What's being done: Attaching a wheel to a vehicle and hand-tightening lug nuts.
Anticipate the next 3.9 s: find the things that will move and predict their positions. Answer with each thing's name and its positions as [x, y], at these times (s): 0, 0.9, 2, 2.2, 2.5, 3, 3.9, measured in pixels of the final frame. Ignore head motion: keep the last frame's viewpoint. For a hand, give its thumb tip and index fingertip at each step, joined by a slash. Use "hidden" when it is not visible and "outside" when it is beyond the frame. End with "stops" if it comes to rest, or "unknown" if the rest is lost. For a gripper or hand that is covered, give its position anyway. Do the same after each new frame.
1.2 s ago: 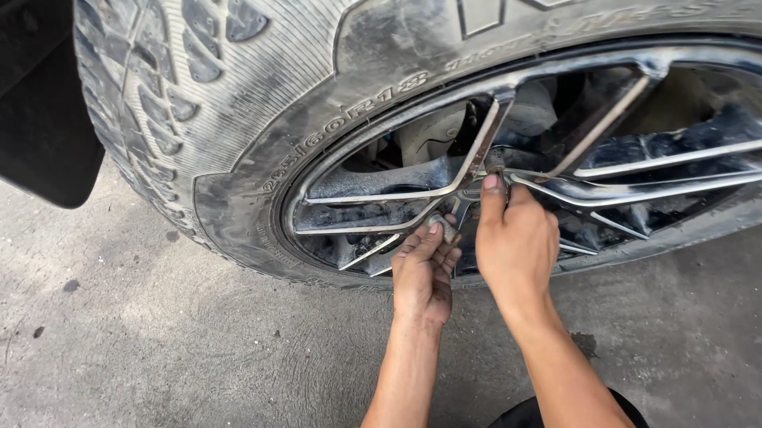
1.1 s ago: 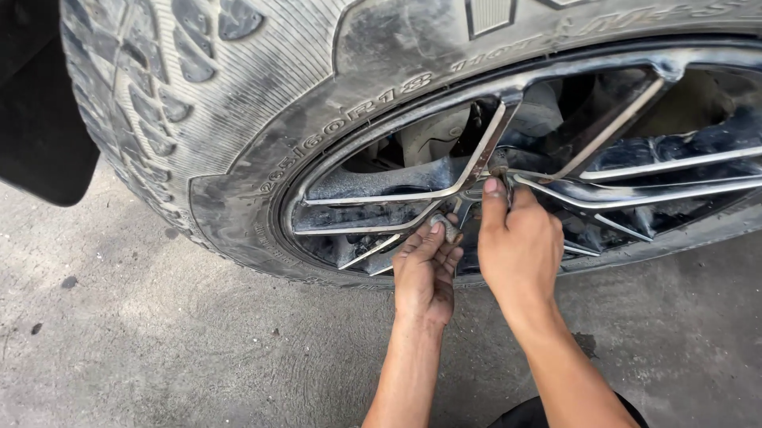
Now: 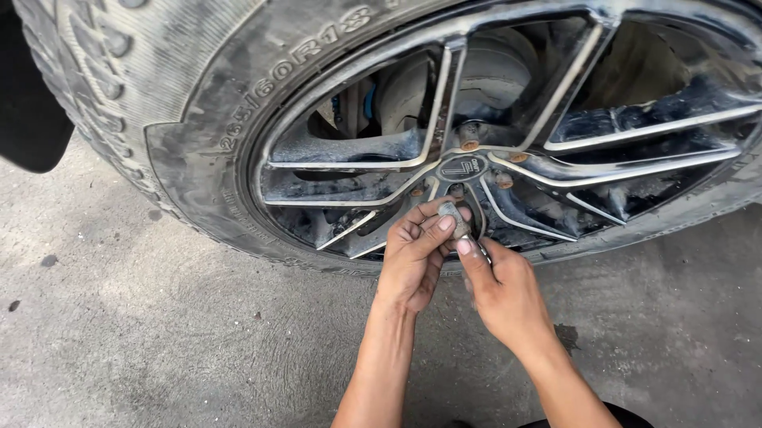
handful of silver lug nuts: [454, 220] [420, 236] hidden hidden hidden hidden hidden
chrome lug nut: [477, 250] [425, 199] [438, 206] [442, 202] [440, 200] [431, 208] [455, 200]
left hand: [449, 217]/[453, 199] [407, 204]/[412, 217] [427, 202]/[461, 199] [434, 196]/[449, 205] [426, 193]/[460, 194] [412, 203]/[437, 210] [431, 188]/[450, 195]
right hand: [460, 243]/[469, 267] [433, 187]/[415, 215] [435, 215]/[450, 207] [445, 209]/[459, 203] [435, 209]/[451, 206] [429, 211]/[432, 218] [470, 202]/[456, 222]

